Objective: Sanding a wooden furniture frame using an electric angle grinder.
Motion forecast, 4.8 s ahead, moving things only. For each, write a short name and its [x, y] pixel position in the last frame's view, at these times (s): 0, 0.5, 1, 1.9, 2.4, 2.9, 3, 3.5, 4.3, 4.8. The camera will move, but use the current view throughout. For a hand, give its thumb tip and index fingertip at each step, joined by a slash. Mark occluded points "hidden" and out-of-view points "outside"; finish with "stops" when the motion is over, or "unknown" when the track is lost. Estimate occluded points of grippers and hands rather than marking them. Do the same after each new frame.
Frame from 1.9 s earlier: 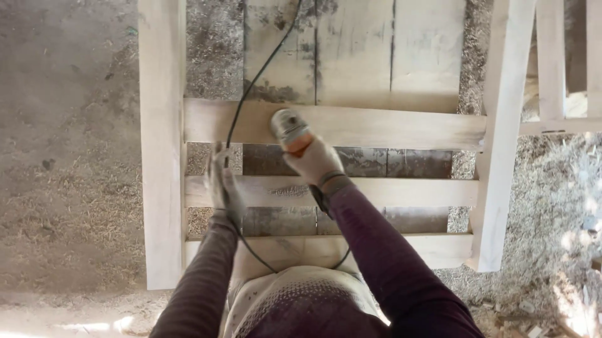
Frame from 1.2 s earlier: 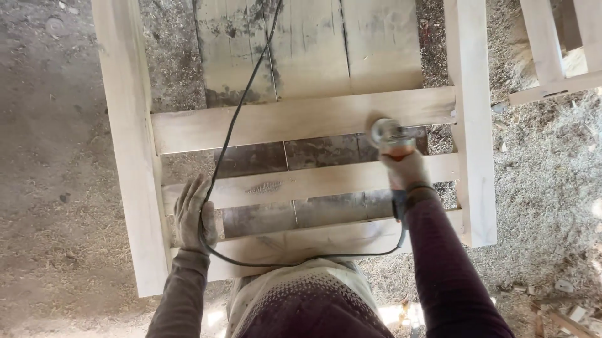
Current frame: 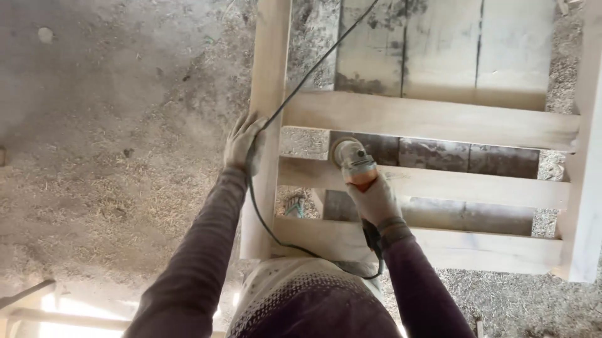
orange corded angle grinder: [362, 180] [305, 171] [301, 201] [389, 216] [443, 220] [339, 200] [319, 192] [358, 200] [423, 205] [402, 198]
left hand: [265, 129]/[265, 118] [265, 127]/[267, 115] [266, 127]/[268, 116] [275, 139]/[279, 118] [277, 140]/[280, 119] [277, 139]/[280, 117] [275, 136]/[279, 117] stops
right hand: [349, 185]/[362, 171] [291, 181]/[315, 172] [291, 210]/[313, 203] [372, 218]/[395, 217] [428, 212]/[440, 214] [325, 203]/[346, 197] [307, 200]/[328, 192] [344, 204]/[363, 199] [403, 207]/[423, 202] [385, 200]/[396, 197]

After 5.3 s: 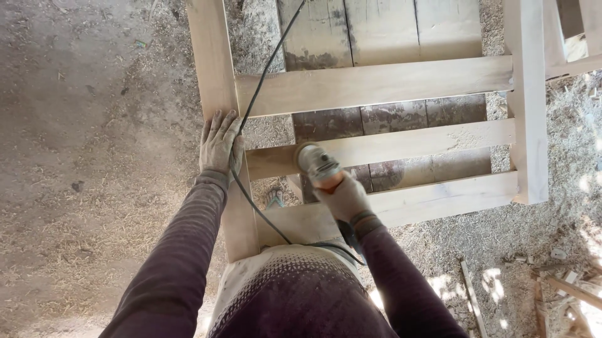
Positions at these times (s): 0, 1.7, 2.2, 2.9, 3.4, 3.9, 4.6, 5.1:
orange corded angle grinder: [329, 181] [338, 161] [355, 169] [380, 180] [435, 174] [465, 164] [453, 185] [396, 194]
left hand: [239, 135]/[239, 116] [267, 151]/[262, 134] [268, 147]/[265, 133] [272, 169]/[260, 144] [263, 149]/[246, 138] [265, 151]/[251, 140] stops
right hand: [317, 188]/[329, 180] [326, 175]/[327, 152] unknown

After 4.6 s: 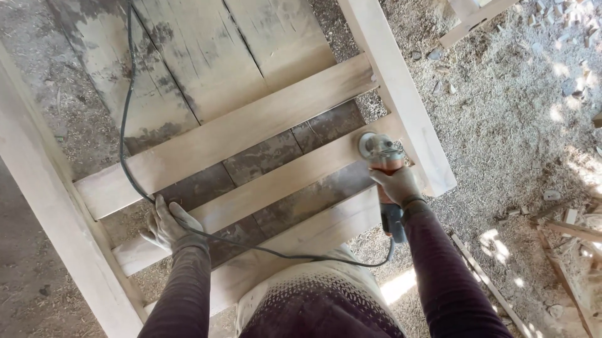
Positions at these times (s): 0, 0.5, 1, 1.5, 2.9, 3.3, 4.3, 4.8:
orange corded angle grinder: [388, 168] [323, 201] [402, 165] [378, 161] [368, 188] [268, 219] [245, 237] [230, 253]
left hand: [175, 202]/[160, 195] [176, 203]/[162, 195] [177, 202]/[164, 197] [176, 203]/[164, 198] [170, 204]/[160, 197] [148, 215]/[158, 196] [129, 206]/[131, 189] [109, 215]/[121, 188]
right hand: [372, 174]/[377, 168] [319, 209]/[329, 199] [386, 170]/[397, 162] [362, 170]/[367, 163] [353, 196]/[364, 184] [256, 232]/[273, 219] [232, 251]/[242, 235] [217, 268]/[229, 249]

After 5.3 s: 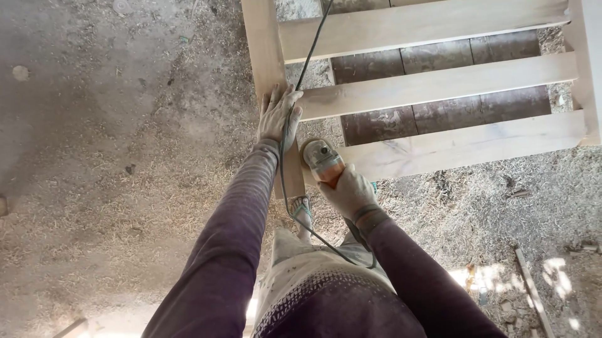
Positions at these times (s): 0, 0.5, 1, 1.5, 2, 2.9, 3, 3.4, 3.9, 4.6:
orange corded angle grinder: [331, 174] [350, 205] [412, 207] [484, 191] [377, 189] [431, 191] [438, 190] [467, 188] [359, 191] [402, 184]
left hand: [300, 106]/[299, 91] [307, 111]/[303, 95] [323, 133]/[315, 111] [323, 128]/[316, 110] [322, 128]/[312, 105] [326, 132]/[315, 104] [327, 131]/[315, 105] [324, 127]/[312, 104] stops
right hand: [322, 183]/[343, 175] [344, 215]/[359, 195] [394, 210]/[404, 203] [466, 186]/[481, 187] [365, 192]/[369, 189] [415, 198]/[427, 190] [420, 196]/[429, 187] [449, 184]/[462, 180] [352, 199]/[360, 190] [385, 190]/[397, 179]

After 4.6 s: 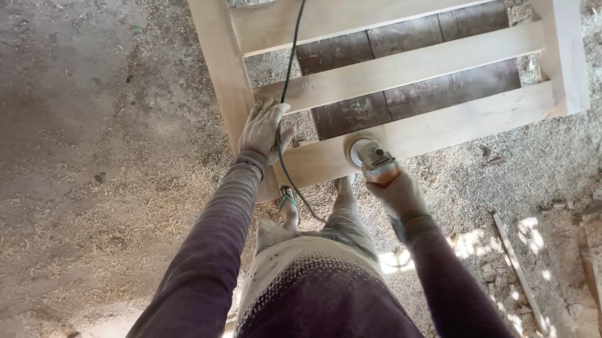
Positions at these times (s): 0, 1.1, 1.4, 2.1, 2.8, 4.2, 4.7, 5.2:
orange corded angle grinder: [383, 175] [404, 162] [435, 156] [344, 158] [451, 142] [520, 153] [471, 160] [462, 165]
left hand: [297, 127]/[284, 104] [297, 127]/[284, 104] [297, 127]/[283, 103] [298, 121]/[287, 103] [339, 132]/[316, 115] [336, 136]/[313, 120] [339, 134]/[315, 120] [341, 137]/[317, 121]
right hand: [367, 182]/[378, 171] [388, 173]/[398, 162] [416, 159]/[427, 156] [339, 171]/[344, 161] [441, 153]/[448, 142] [506, 155]/[513, 154] [462, 166]/[462, 158] [459, 170]/[461, 168]

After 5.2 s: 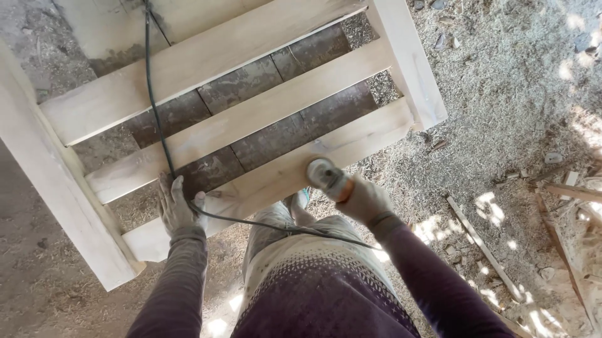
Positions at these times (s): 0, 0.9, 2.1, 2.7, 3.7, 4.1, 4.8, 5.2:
orange corded angle grinder: [341, 190] [322, 200] [406, 153] [367, 152] [392, 140] [306, 178] [352, 189] [389, 169]
left hand: [202, 189]/[180, 175] [203, 191]/[178, 174] [207, 190]/[182, 176] [202, 187]/[179, 174] [207, 191]/[180, 175] [204, 196]/[179, 178] [212, 198]/[184, 180] [214, 197]/[184, 181]
right hand: [338, 197]/[342, 193] [319, 201]/[329, 197] [388, 160]/[397, 153] [352, 161]/[358, 151] [374, 148]/[384, 142] [301, 188]/[304, 177] [344, 199]/[353, 188] [375, 180]/[386, 173]

